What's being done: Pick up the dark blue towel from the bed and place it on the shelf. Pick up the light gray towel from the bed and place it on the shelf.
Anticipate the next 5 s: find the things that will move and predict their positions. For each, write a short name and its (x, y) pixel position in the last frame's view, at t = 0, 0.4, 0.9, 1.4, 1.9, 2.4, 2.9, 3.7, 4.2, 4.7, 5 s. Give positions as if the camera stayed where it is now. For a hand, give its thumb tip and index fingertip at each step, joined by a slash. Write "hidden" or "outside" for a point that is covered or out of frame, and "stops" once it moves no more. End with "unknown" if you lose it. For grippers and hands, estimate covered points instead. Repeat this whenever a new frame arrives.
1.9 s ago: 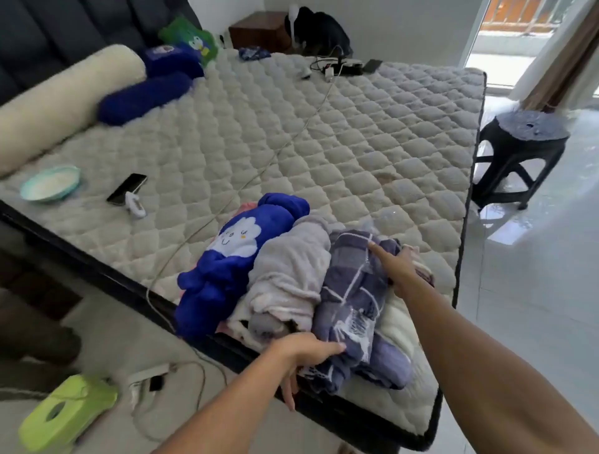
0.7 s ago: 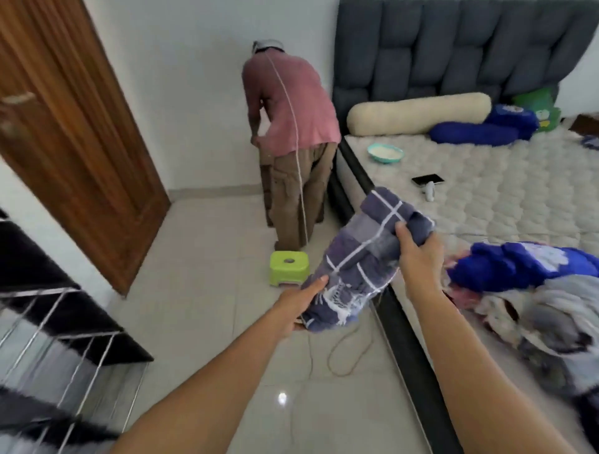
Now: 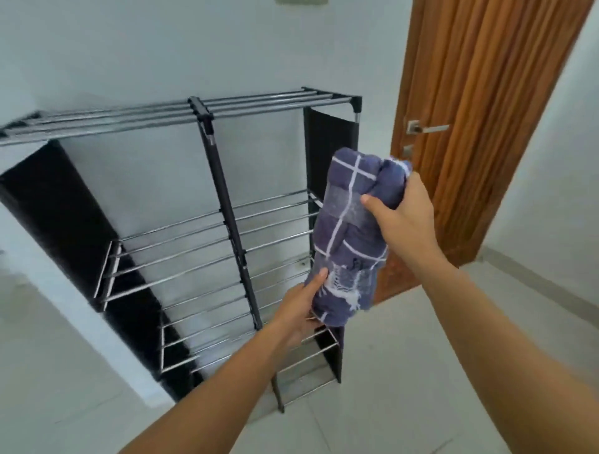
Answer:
dark blue checked towel: (356, 234) (313, 197) (305, 205) (306, 196) (303, 188) hidden hidden hidden hidden hidden hidden
left hand: (328, 270)/(333, 282) (310, 221)/(309, 224) (293, 194)/(288, 207) (305, 205)/(309, 210) (324, 180)/(325, 173) outside unknown
right hand: (366, 192)/(385, 172) (300, 165)/(317, 144) (315, 192)/(316, 207) (308, 190)/(312, 177) (359, 211)/(356, 205) outside unknown

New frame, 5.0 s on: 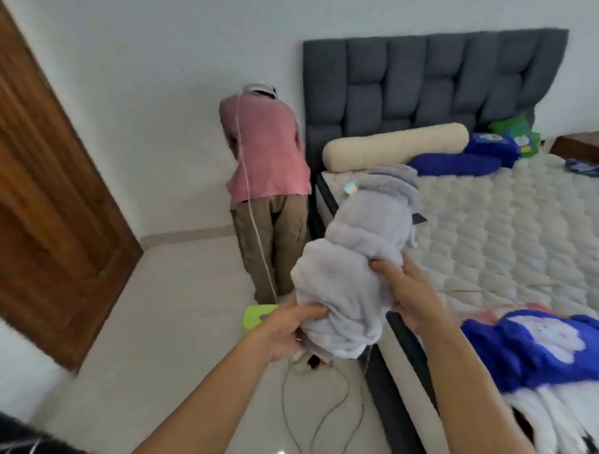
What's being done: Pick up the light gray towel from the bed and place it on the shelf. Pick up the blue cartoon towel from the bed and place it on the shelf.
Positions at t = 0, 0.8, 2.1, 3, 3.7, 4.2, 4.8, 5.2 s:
light gray fluffy towel: (358, 262) outside outside outside stops
blue cartoon cloud towel: (533, 348) (533, 348) (533, 348) (533, 348) (533, 348) (533, 348) (523, 338) (529, 335)
left hand: (335, 313)/(332, 297) outside outside (3, 379)/(3, 383) (422, 382)/(414, 383) (476, 322)/(463, 334) (504, 318)/(473, 339) (506, 324)/(494, 336)
right hand: (369, 261)/(372, 251) outside outside (66, 364)/(82, 356) outside (554, 394)/(552, 396) (548, 323)/(559, 357) (549, 324)/(551, 343)

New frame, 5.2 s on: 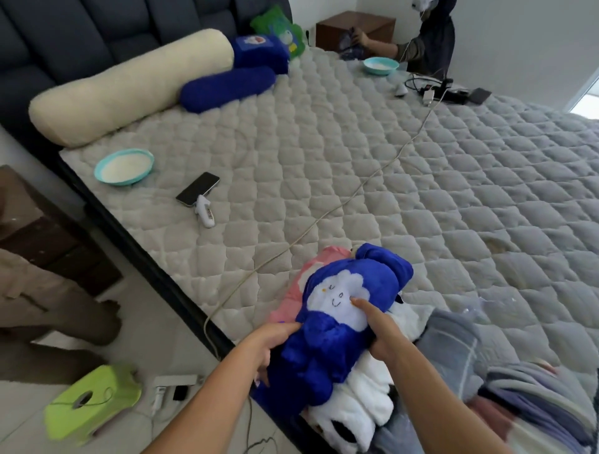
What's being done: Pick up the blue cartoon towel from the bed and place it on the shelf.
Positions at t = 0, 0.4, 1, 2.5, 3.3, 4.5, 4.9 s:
blue cartoon cloud towel: (332, 323) (325, 313) outside hidden hidden hidden hidden
left hand: (309, 326)/(302, 347) (297, 315)/(290, 318) outside unknown
right hand: (345, 297)/(355, 304) (344, 282)/(347, 287) outside unknown

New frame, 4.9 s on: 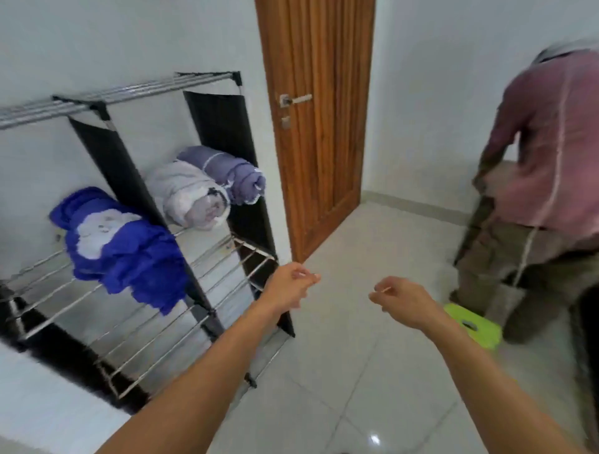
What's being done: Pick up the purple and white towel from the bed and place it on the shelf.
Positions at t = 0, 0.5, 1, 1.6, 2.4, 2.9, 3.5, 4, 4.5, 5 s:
purple and white towel: hidden hidden hidden hidden outside (374, 322) (109, 275) (29, 252) (31, 261) (30, 262)
left hand: (319, 275)/(313, 278) outside unknown

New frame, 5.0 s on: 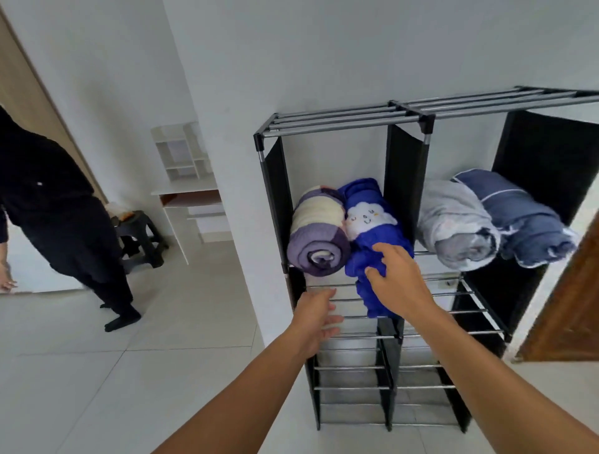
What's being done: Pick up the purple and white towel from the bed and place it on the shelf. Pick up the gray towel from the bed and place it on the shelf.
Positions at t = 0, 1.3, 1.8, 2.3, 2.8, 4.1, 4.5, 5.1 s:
gray checked towel: hidden hidden hidden hidden hidden (537, 432) (496, 353) (474, 329)

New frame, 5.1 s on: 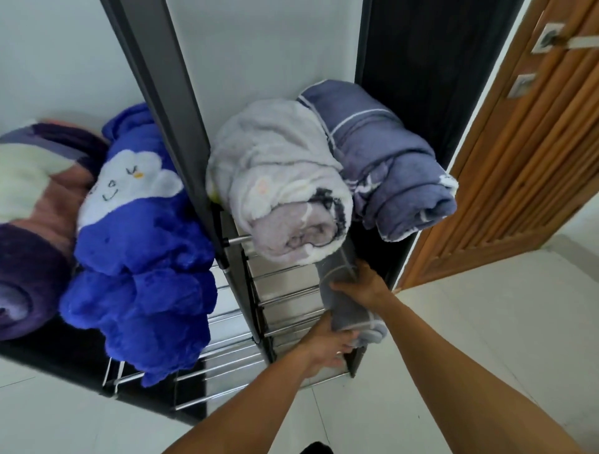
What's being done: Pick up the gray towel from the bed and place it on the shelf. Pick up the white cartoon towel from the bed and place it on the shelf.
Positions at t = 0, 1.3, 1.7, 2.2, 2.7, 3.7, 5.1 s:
left hand: (360, 334)/(346, 311) (392, 408)/(380, 387) outside unknown
right hand: (330, 284)/(355, 264) (440, 391)/(466, 394) unknown

